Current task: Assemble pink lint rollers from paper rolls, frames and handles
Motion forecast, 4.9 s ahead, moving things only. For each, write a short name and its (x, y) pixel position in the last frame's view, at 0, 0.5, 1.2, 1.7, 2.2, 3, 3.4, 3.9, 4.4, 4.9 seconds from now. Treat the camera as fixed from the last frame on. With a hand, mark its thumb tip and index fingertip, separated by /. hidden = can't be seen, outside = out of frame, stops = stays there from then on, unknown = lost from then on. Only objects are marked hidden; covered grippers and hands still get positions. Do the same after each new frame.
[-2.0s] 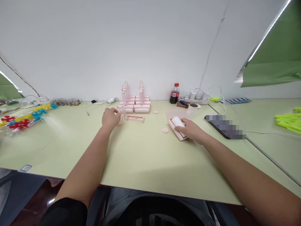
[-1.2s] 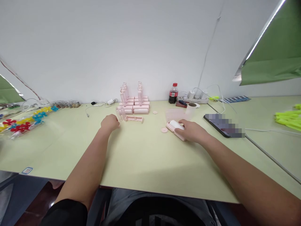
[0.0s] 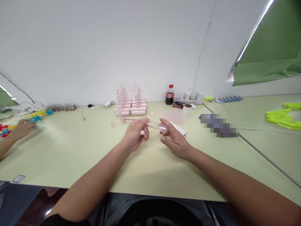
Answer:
pink roller head with white roll: (178, 130) (178, 130) (178, 130) (178, 130) (178, 130) (175, 130) (175, 125) (171, 128) (169, 132) (172, 126)
translucent pink handle: (156, 127) (156, 139) (155, 141) (156, 138) (159, 130) (158, 132) (161, 131) (160, 133) (159, 134) (158, 133)
left hand: (146, 114)/(145, 123) (145, 120)/(144, 130) (154, 128)/(149, 138) (154, 127)/(149, 137) (146, 122)/(145, 133) (157, 136)/(159, 130) (159, 138)/(161, 130) (157, 139)/(161, 130) (155, 139)/(160, 132) (159, 135)/(157, 129)
right hand: (160, 136)/(158, 121) (157, 143)/(157, 141) (154, 145)/(157, 143) (156, 142)/(156, 140) (163, 133)/(162, 129) (172, 132)/(171, 121) (174, 124)/(169, 116) (168, 127)/(166, 120) (165, 130)/(164, 123) (172, 120)/(164, 122)

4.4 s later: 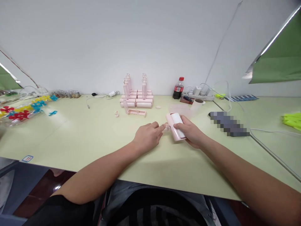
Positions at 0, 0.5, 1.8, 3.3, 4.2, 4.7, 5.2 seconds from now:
pink roller head with white roll: (176, 127) (180, 121) (187, 101) (172, 111) (133, 84) (136, 89) (136, 89)
translucent pink handle: (165, 128) (164, 127) (186, 125) (179, 129) (131, 67) (134, 77) (135, 76)
pink heart-shaped handle cap: hidden hidden (188, 140) (188, 146) (129, 46) (132, 65) (134, 65)
translucent roller cover: hidden hidden hidden (171, 108) (132, 83) (135, 88) (136, 88)
left hand: (160, 133)/(166, 126) (166, 130)/(164, 123) (171, 121)/(174, 116) (176, 140)/(183, 138) (133, 58)/(127, 60) (138, 72)/(130, 69) (144, 60)/(136, 61)
right hand: (173, 125)/(171, 118) (181, 115)/(172, 117) (185, 112)/(180, 116) (173, 117)/(172, 122) (174, 118)/(168, 122) (171, 121)/(166, 125) (183, 114)/(183, 115)

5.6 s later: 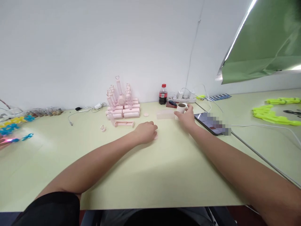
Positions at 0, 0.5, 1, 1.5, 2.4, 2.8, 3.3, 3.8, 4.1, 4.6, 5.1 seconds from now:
white paper roll: (180, 111) (183, 112) (165, 123) (158, 139) (160, 135) (164, 131) (164, 129) (162, 127) (160, 127) (160, 128) (163, 127)
pink round end cap: (146, 115) (147, 119) (148, 124) (149, 129) (156, 124) (166, 119) (171, 119) (173, 124) (171, 127) (172, 128) hidden
pink round end cap: (152, 136) (152, 136) (152, 136) (152, 136) (152, 136) (146, 138) (145, 133) (147, 128) (147, 126) (149, 127) (153, 125)
left hand: (155, 132)/(155, 132) (155, 129)/(154, 128) (152, 143)/(154, 143) (150, 128)/(147, 128) (148, 135)/(150, 121) (147, 139)/(145, 141) (147, 136)/(148, 133) (149, 130)/(146, 127) (149, 129)/(146, 122) (150, 131)/(148, 121) (159, 141)/(150, 119)
right hand: (174, 112)/(186, 104) (178, 112)/(184, 111) (161, 122)/(164, 119) (154, 142)/(152, 133) (156, 136)/(156, 124) (161, 126)/(164, 121) (164, 122)/(169, 120) (164, 122)/(166, 123) (163, 124)/(164, 124) (164, 125)/(163, 124) (166, 123)/(166, 122)

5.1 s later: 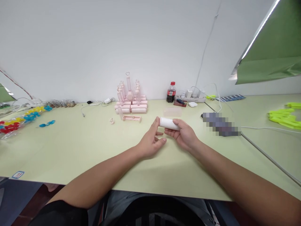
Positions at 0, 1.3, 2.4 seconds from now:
white paper roll: (170, 124) (162, 129) (158, 137)
pink round end cap: (159, 121) (156, 135) (153, 147)
pink roller frame: (132, 118) (142, 134) (151, 138)
left hand: (164, 136)/(157, 115) (149, 126)/(148, 121) (155, 123)/(155, 122)
right hand: (173, 120)/(173, 120) (167, 121)/(168, 124) (160, 127)/(160, 127)

